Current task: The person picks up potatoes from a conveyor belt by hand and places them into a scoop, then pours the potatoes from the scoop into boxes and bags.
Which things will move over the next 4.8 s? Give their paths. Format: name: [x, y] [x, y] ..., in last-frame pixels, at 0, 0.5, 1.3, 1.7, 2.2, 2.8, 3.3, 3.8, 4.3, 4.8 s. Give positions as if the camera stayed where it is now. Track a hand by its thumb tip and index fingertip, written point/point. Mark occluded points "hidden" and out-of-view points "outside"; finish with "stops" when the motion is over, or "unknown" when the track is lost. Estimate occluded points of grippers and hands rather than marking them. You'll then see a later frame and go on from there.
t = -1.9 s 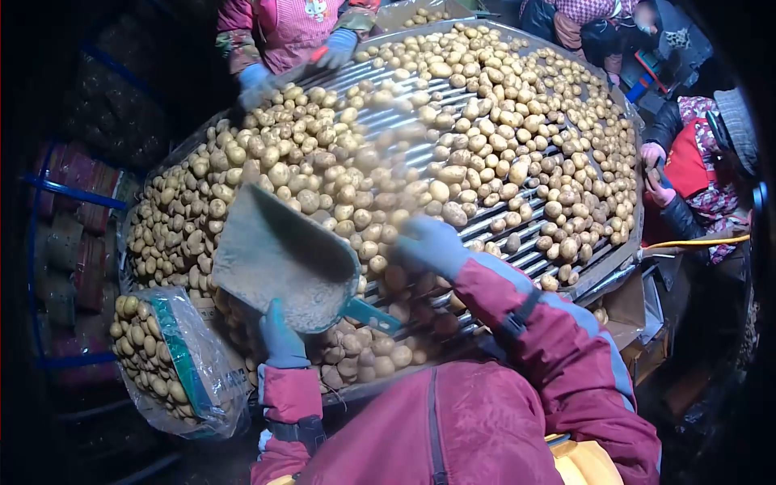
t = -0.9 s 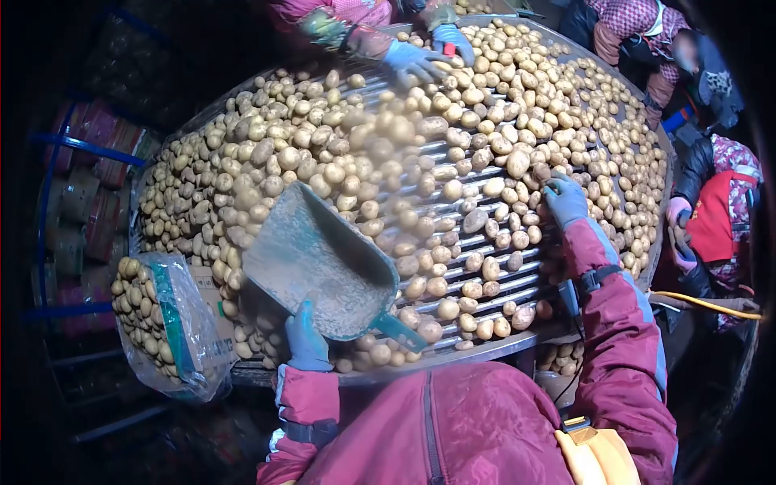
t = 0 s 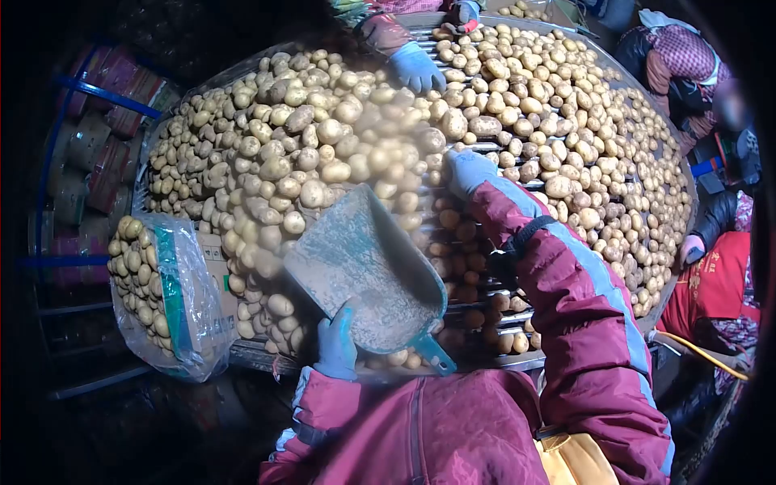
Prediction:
teal plastic scoop: [367, 274] [383, 277] [356, 282] [356, 275] [330, 282] [346, 271] [320, 274] [337, 267] [427, 248] [548, 331]
round tan potato: hidden hidden [377, 308] [380, 308] [356, 313] [368, 303] [346, 303] [363, 296] [439, 289] [529, 360]
oval tan potato: hidden hidden [380, 287] [380, 284] [354, 290] [368, 280] [342, 280] [361, 272] [446, 265] [547, 349]
oval brown potato: hidden hidden [398, 298] [397, 293] [372, 298] [385, 290] [360, 287] [379, 281] [459, 278] [545, 362]
left hand: [345, 303]/[357, 300] [362, 305]/[372, 306] [339, 314]/[346, 311] [337, 307]/[343, 307] [315, 315]/[320, 311] [326, 303]/[336, 301] [304, 307]/[310, 300] [319, 301]/[327, 296] [394, 273]/[399, 273] [498, 338]/[497, 330]
right hand: [452, 175]/[451, 163] [442, 178]/[454, 163] [432, 130]/[438, 108] [526, 171]/[536, 154] [348, 171]/[359, 143] [458, 221]/[455, 202] [478, 236]/[482, 231] [461, 274]/[462, 263] [463, 335]/[445, 337] [521, 384]/[497, 410]

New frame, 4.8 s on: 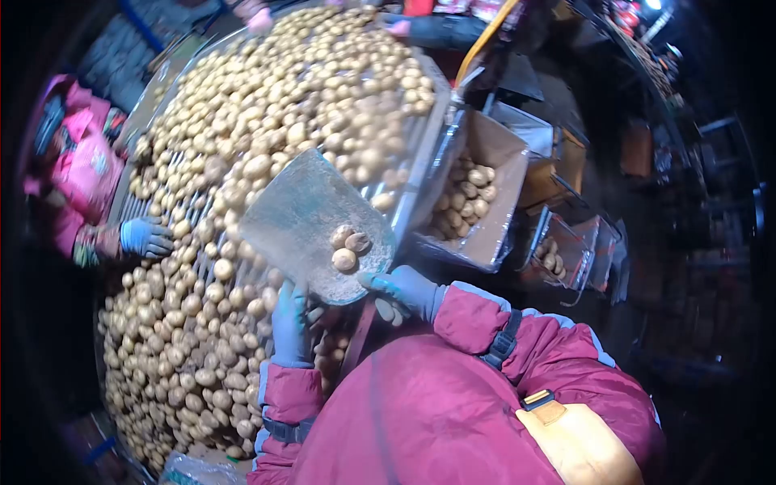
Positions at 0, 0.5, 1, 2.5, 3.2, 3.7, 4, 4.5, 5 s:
teal plastic scoop: [320, 230] [567, 222] [627, 287] [309, 297] [253, 287] [274, 213] [287, 204] [277, 193] [240, 397]
round tan potato: [344, 259] [560, 246] [618, 296] hidden hidden hidden hidden hidden hidden
oval tan potato: [342, 236] [570, 234] [626, 283] hidden hidden hidden hidden hidden hidden
oval brown potato: [358, 242] [574, 246] [625, 292] hidden hidden hidden hidden hidden hidden
left hand: [300, 282]/[305, 277] [462, 244]/[461, 240] [501, 249]/[494, 247] [248, 416]/[222, 425] [229, 354]/[200, 374] [277, 293]/[232, 289] [289, 366]/[244, 375] [283, 266]/[241, 278] [269, 423]/[268, 414]
right hand: [361, 277]/[386, 310] [563, 266]/[548, 283] [617, 300]/[606, 300] [377, 313]/[383, 313] [316, 293]/[330, 304] [334, 219]/[351, 229] [335, 206]/[354, 224] [328, 209]/[341, 221] [274, 354]/[269, 342]

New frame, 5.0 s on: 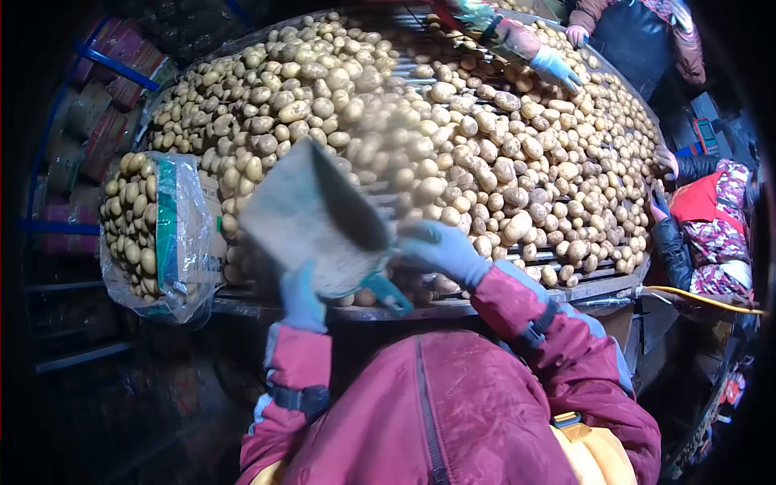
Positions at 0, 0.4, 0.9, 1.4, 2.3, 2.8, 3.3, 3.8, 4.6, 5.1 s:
teal plastic scoop: [318, 221] [295, 234] [305, 232] [316, 226] [346, 211] [345, 221] [363, 210] [357, 217] stops
small yellow potato: hidden hidden hidden hidden hidden hidden [348, 230] [388, 251] [380, 238] [383, 238]
left hand: [306, 262]/[312, 256] [282, 274]/[284, 263] [292, 269]/[293, 258] [300, 262]/[301, 255] [329, 244]/[329, 240] [330, 254]/[331, 247] [345, 239]/[348, 235] [336, 250]/[340, 244] [335, 250]/[338, 246] [341, 248]/[344, 243]
right hand: [404, 249]/[402, 235] [440, 209]/[437, 199] [512, 183]/[516, 166] [421, 163]/[420, 141] [481, 131]/[482, 127] [468, 130]/[474, 129] [456, 151]/[463, 157] [442, 202]/[449, 201] [460, 207]/[461, 203] [459, 206]/[468, 205]

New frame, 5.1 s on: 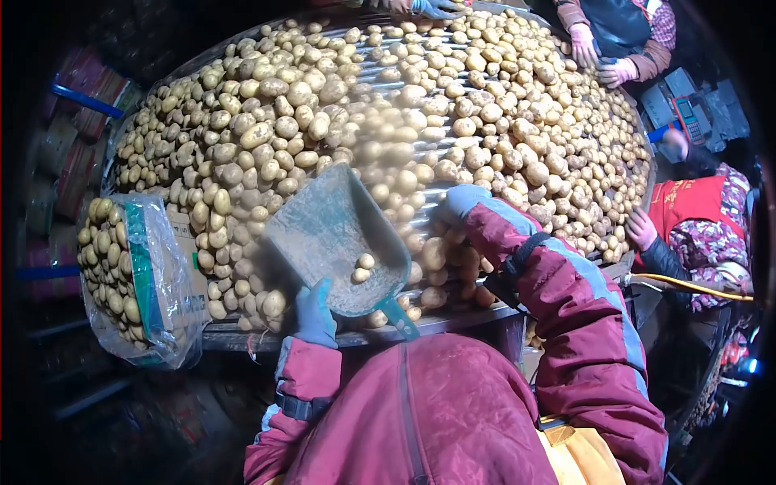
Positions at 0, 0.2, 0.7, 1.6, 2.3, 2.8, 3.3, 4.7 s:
small pale potato: hidden hidden [341, 247] [361, 259] [363, 258] [362, 260] stops
right hand: [440, 221]/[449, 217] [444, 175]/[454, 194] [443, 176]/[450, 178] [431, 186]/[436, 180] [447, 187]/[450, 187] [419, 242]/[420, 239] [432, 189]/[438, 188] [494, 232]/[493, 220]

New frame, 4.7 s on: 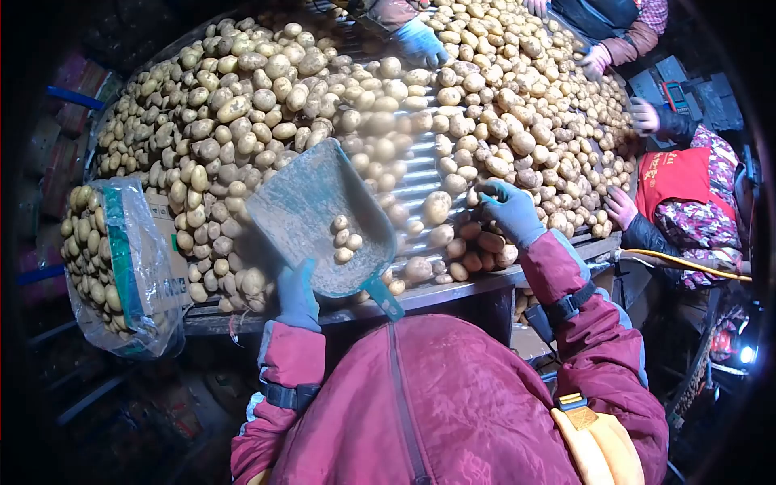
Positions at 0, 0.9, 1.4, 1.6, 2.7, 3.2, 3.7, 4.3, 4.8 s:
teal plastic scoop: [324, 222] [341, 225] [348, 228] [342, 233] [306, 227] [303, 227] [294, 226] [303, 221] [293, 223]
small yellow potato: [354, 242] [371, 248] [377, 252] [371, 256] [337, 249] [337, 246] [328, 244] [336, 240] [325, 241]
small yellow potato: [343, 255] [359, 261] [365, 263] [360, 267] [327, 260] [326, 260] [317, 257] [325, 252] [314, 254]
small pale potato: [342, 238] [359, 243] [365, 246] [359, 250] [325, 244] [324, 243] hidden hidden hidden
small tan potato: [341, 223] [358, 228] [366, 231] [359, 235] [322, 230] [322, 229] [312, 227] [322, 222] [309, 224]
small brownish potato: hidden hidden hidden hidden [338, 235] [349, 252] [341, 248] [350, 245] [338, 245]
small oval yellow potato: hidden hidden hidden hidden hidden [301, 251] [317, 239] [326, 234] [299, 236]
tiny yellow potato: hidden hidden hidden hidden hidden hidden hidden [375, 163] [321, 216]
left hand: [307, 258]/[307, 250] [324, 258]/[326, 254] [331, 263]/[331, 256] [327, 267]/[326, 259] [290, 264]/[290, 256] [291, 263]/[290, 258] [279, 265]/[280, 256] [290, 260]/[291, 251] [280, 262]/[282, 257]
right hand: [478, 200]/[478, 188] [468, 210]/[470, 207] [457, 218]/[461, 208] [462, 213]/[470, 204] [417, 229]/[413, 219] [365, 190]/[371, 160] [406, 155]/[415, 151] [372, 162]/[376, 172] [370, 160]/[381, 158]

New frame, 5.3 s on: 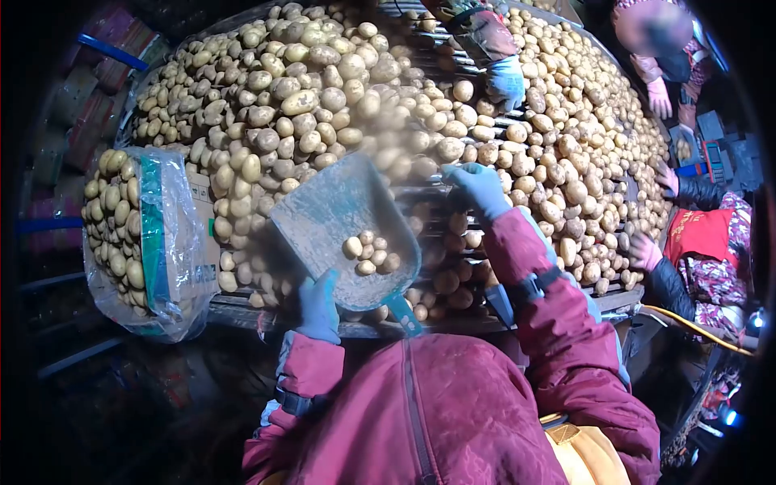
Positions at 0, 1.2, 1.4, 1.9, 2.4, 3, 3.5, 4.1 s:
teal plastic scoop: [347, 234] [349, 228] [349, 229] [353, 228] [358, 219] [366, 215] [367, 219] [371, 222]
small yellow potato: [378, 257] [380, 253] [380, 254] [383, 254] [386, 246] [392, 244] [394, 246] [393, 250]
small yellow potato: [365, 267] [367, 263] [367, 264] [370, 262] [373, 254] [380, 252] stops
small tan potato: [366, 238] [368, 233] [369, 234] [371, 233] [376, 225] [383, 222] [385, 225] [387, 228]
small brownish potato: [392, 262] [392, 259] [392, 260] [394, 260] [398, 253] [403, 250] [405, 253] [403, 257]
small oval yellow potato: [353, 247] [355, 242] [355, 245] [358, 242] [363, 234] [371, 231] stops
tiny yellow potato: [380, 244] [381, 240] [381, 241] [384, 240] [388, 232] [394, 230] [396, 233] [396, 236]
small round yellow potato: hidden [344, 230] [345, 230] [348, 229] [353, 220] [361, 216] [363, 219] [366, 221]
left hand: [329, 270]/[330, 262] [331, 263]/[334, 258] [331, 265]/[334, 258] [334, 261]/[338, 256] [337, 256]/[338, 248] [345, 251]/[344, 244] stops
right hand: [446, 167]/[445, 176] [432, 156]/[436, 148] [431, 162]/[438, 157] [438, 156]/[448, 150] [469, 180]/[459, 171] [481, 207]/[475, 207] [492, 192]/[472, 191] [492, 206]/[464, 201]

